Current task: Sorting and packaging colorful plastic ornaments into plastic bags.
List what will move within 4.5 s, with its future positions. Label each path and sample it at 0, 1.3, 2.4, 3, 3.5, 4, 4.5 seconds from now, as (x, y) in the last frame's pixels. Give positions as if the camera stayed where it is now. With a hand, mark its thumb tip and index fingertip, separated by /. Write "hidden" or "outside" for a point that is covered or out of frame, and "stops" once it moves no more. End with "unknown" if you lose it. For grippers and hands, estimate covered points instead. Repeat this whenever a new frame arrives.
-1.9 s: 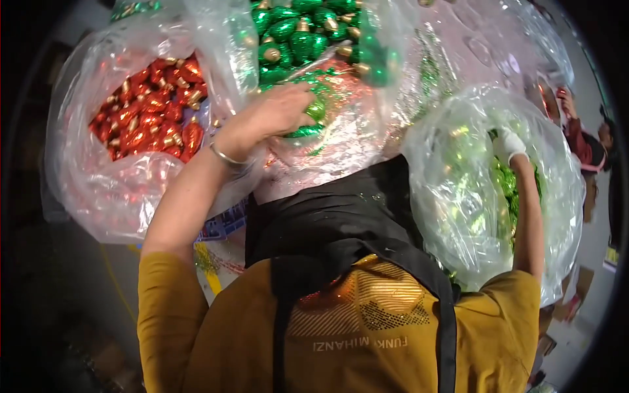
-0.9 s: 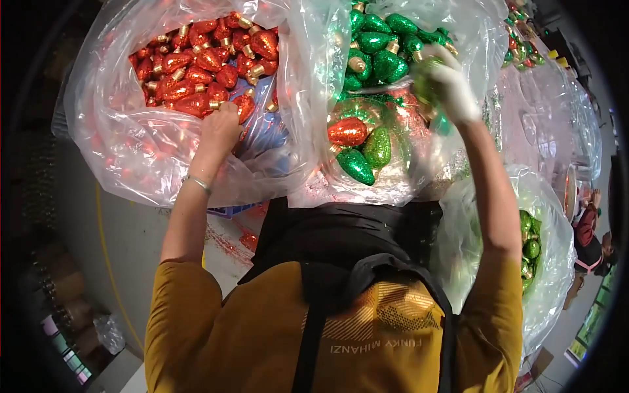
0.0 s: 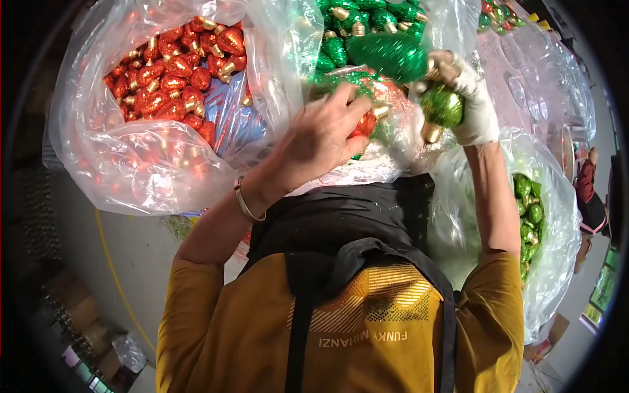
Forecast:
red glitter bulb ornament: (364, 122) hidden (362, 147) (368, 146) (363, 145) (359, 145) (355, 149)
lime green glitter bulb ornament: (441, 106) hidden (382, 108) (352, 113) (350, 105) (345, 99) hidden
dark green glitter bulb ornament: (388, 55) (369, 107) (379, 98) (379, 110) (378, 119) (390, 122) hidden
left hand: (361, 142)/(367, 106) (354, 175)/(367, 155) (348, 165)/(365, 146) (352, 166)/(363, 147) (346, 162)/(359, 146) (341, 163)/(351, 145) (350, 126)/(352, 104)
right hand: (446, 68)/(426, 57) (386, 138)/(386, 128) (376, 118)/(374, 88) (333, 92)/(339, 73) (357, 111)/(351, 76) (358, 79)/(367, 73) (364, 113)/(362, 106)

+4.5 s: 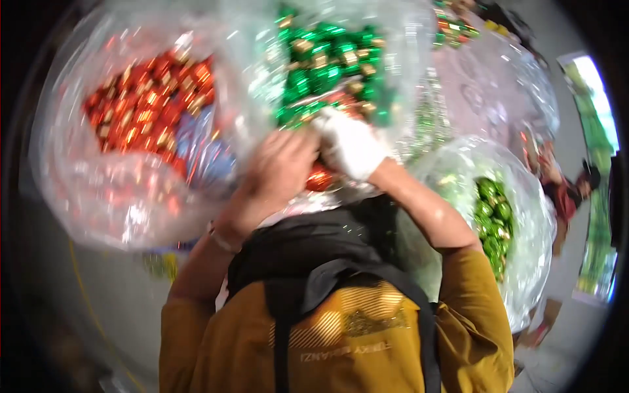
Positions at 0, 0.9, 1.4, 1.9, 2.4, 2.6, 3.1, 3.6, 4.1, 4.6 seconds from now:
clear plastic tub: (316, 152) (464, 77) (437, 36) stops
clear plastic tub: hidden hidden hidden (475, 102) (472, 91) (471, 92) (477, 98) (469, 83) (479, 98) (412, 89)
left hand: (311, 157)/(312, 136) (214, 145)/(214, 140) (204, 120)/(202, 118) (176, 94)/(177, 77) (184, 101)/(183, 84) (189, 98)/(187, 87) (165, 129)/(162, 127) (175, 117)/(173, 111) (221, 105)/(213, 100) (407, 85)/(413, 85)
right hand: (324, 143)/(322, 137) (468, 76)/(468, 78) (489, 76)/(499, 67) (492, 92)/(501, 79) (484, 81)/(485, 75) (488, 87)/(491, 84) (479, 79)/(481, 62) (470, 67)/(471, 64) (502, 94)/(504, 93) (445, 125)/(439, 109)

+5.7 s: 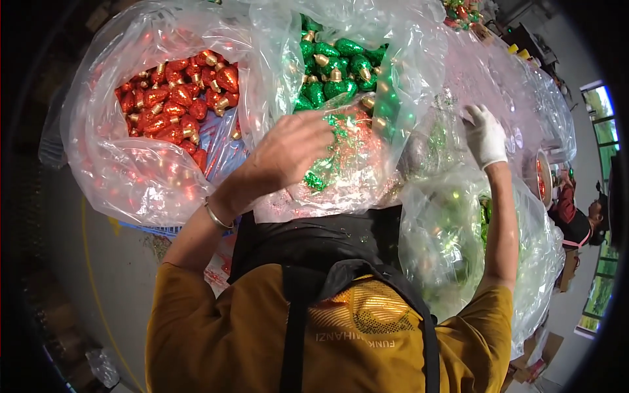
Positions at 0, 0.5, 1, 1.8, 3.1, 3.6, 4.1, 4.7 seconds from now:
clear plastic tub: (319, 152) (322, 140) (325, 149) stops
left hand: (318, 148)/(328, 130) (295, 129)/(295, 103) (323, 163)/(343, 146) (321, 163)/(326, 133) (272, 223)/(270, 231) (174, 195)/(183, 187) (182, 120)/(175, 108) (357, 149)/(364, 124)
right hand: (465, 122)/(467, 108) (401, 127)/(406, 117) (375, 145)/(373, 139) (347, 224)/(339, 221) (382, 250)/(378, 255) (359, 217)/(362, 215) (502, 228)/(505, 227) (482, 159)/(499, 139)

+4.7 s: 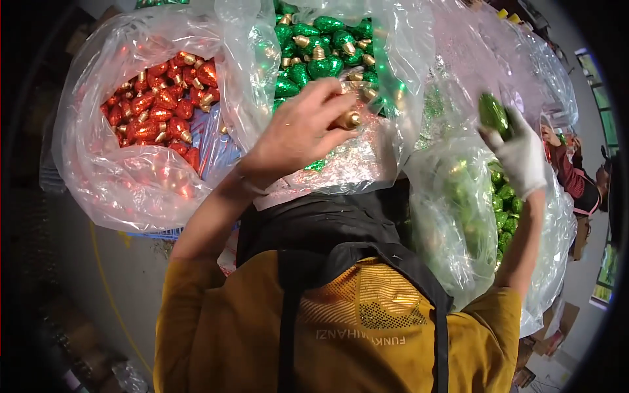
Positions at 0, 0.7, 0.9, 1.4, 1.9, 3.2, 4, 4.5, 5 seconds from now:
clear plastic tub: (324, 138) (324, 141) (322, 136) (323, 129) (324, 131) (322, 142) (313, 142) (312, 140) (314, 137)
red glitter bulb ornament: (339, 118) (304, 162) (304, 162) (304, 162) (304, 162) (309, 134) (295, 143) (297, 149) (301, 153)
lime green glitter bulb ornament: (494, 116) (356, 86) (337, 147) (332, 125) (325, 92) (313, 153) stops
dark green glitter bulb ornament: hidden hidden hidden hidden hidden hidden (333, 115) (333, 125) (320, 130)
left hand: (347, 126)/(351, 99) (323, 140)/(320, 117) (316, 113)/(318, 92) (314, 116)/(324, 105) (300, 137)/(316, 128) (301, 167)/(294, 157) (283, 171)/(291, 157) (296, 172)/(299, 165) (292, 172)/(297, 169)
right hand: (484, 126)/(500, 103) (346, 117)/(344, 87) (344, 155)/(336, 128) (323, 168)/(332, 158) (316, 112)/(326, 68) (323, 144)/(323, 114) (331, 131)/(330, 87) (330, 141)/(329, 123) (334, 139)/(332, 125)

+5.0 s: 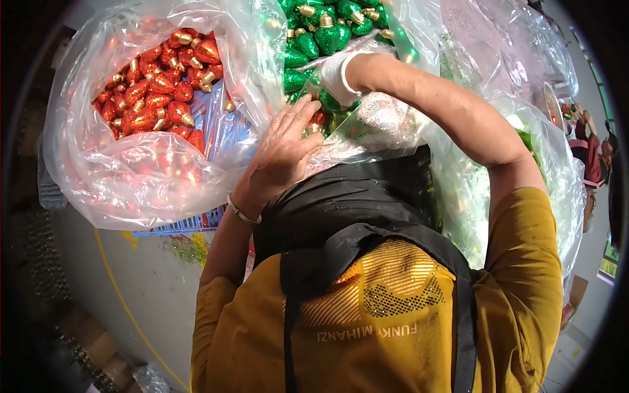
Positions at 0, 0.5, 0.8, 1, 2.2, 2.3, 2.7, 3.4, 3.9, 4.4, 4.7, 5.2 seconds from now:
red glitter bulb ornament: (316, 120) (319, 109) (304, 106) (314, 100) (307, 92) stops
red glitter bulb ornament: hidden hidden hidden hidden hidden hidden hidden hidden (344, 78) (343, 113) (338, 124) (341, 119)
lime green glitter bulb ornament: hidden hidden hidden hidden hidden hidden (443, 40) (400, 40) (407, 126) (391, 131) (385, 131) (383, 136)
dark green glitter bulb ornament: hidden hidden hidden hidden hidden hidden hidden (362, 24) (391, 135) (377, 142) (369, 142) (366, 146)
left hand: (308, 142)/(313, 138) (306, 138)/(310, 134) (301, 140)/(309, 134) (297, 129)/(310, 121) (281, 109)/(292, 100) (246, 113)/(251, 100) (198, 140)/(193, 123) (199, 138)/(194, 128) (343, 84)/(341, 66) (342, 105)/(336, 97) (329, 132)/(327, 121) (330, 145)/(334, 126)
right hand: (346, 106)/(341, 92) (325, 107)/(321, 102) (323, 124)/(319, 114) (330, 113)/(324, 101) (511, 162)/(514, 161) (517, 151)/(518, 148) (444, 18)/(429, 17) (368, 22)/(364, 16) (405, 147)/(390, 117) (391, 151)/(383, 129) (382, 147)/(373, 124) (378, 146)/(372, 122)

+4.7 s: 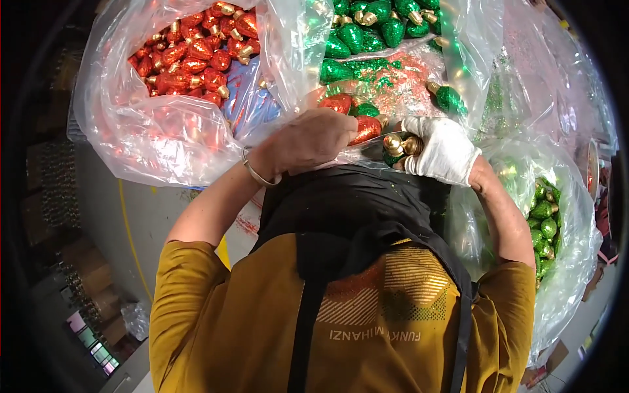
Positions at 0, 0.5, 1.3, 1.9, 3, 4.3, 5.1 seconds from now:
clear plastic tub: (349, 118) (346, 115) (339, 115) (343, 117) (354, 119) (359, 119) (375, 119)
red glitter bulb ornament: (365, 129) (370, 123) (376, 136) (385, 139) hidden hidden (379, 141)
lime green glitter bulb ornament: (412, 146) (410, 152) (389, 89) hidden (421, 133) stops
dark green glitter bulb ornament: (392, 154) (387, 158) (358, 108) (354, 119) hidden (354, 107) hidden
left hand: (353, 135)/(355, 122) (353, 147)/(361, 128) (360, 153)/(371, 135) (364, 156)/(372, 138) (365, 155)/(382, 137) (374, 165)/(391, 148) (361, 150)/(368, 105)
right hand: (403, 163)/(401, 137) (399, 162)/(400, 135) (365, 100)/(380, 88) (354, 98)/(360, 93) (355, 118)/(364, 111) (389, 122)/(386, 118) (379, 97)/(382, 90)

